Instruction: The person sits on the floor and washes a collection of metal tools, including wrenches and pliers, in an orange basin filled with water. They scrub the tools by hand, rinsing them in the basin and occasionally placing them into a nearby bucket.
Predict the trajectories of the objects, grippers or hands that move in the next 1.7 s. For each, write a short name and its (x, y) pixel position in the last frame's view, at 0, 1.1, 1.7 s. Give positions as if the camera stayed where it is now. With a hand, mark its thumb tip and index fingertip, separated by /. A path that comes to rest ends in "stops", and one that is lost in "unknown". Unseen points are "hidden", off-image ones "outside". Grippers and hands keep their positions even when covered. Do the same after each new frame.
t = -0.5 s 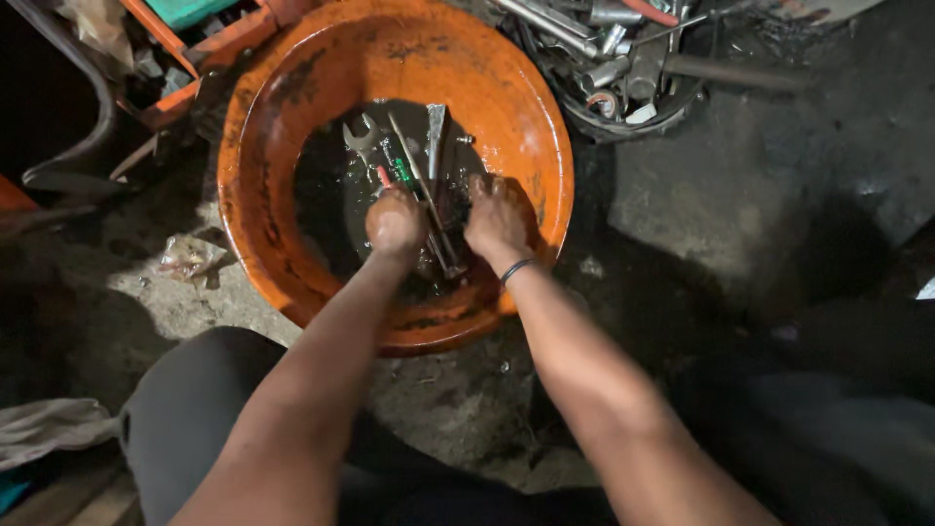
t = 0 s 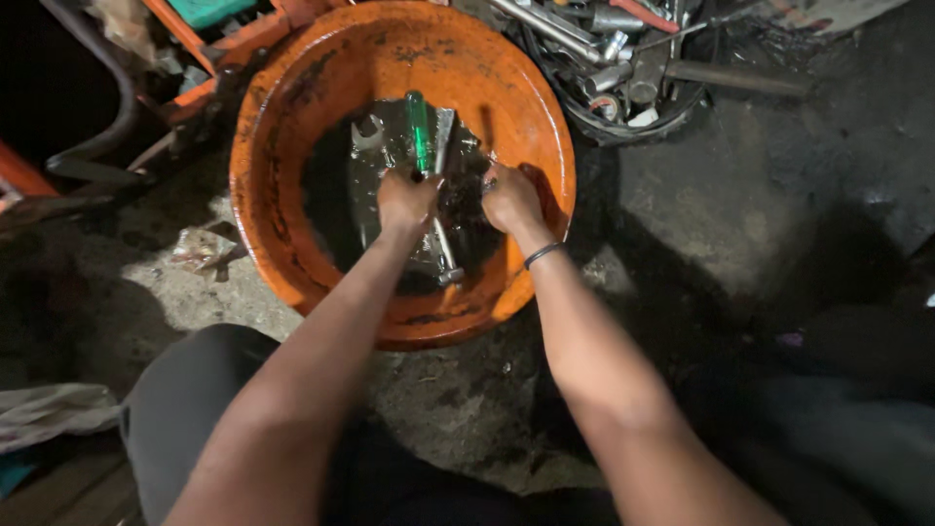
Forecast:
green-handled screwdriver: (422, 155) (463, 178) (461, 160)
dark wet scrubbing rag: (467, 190) (473, 128) (469, 117)
left hand: (440, 173)/(423, 173) (464, 197)/(452, 197) (458, 192)/(433, 129)
right hand: (489, 193)/(488, 183) (483, 104)/(468, 107) (485, 109)/(471, 116)

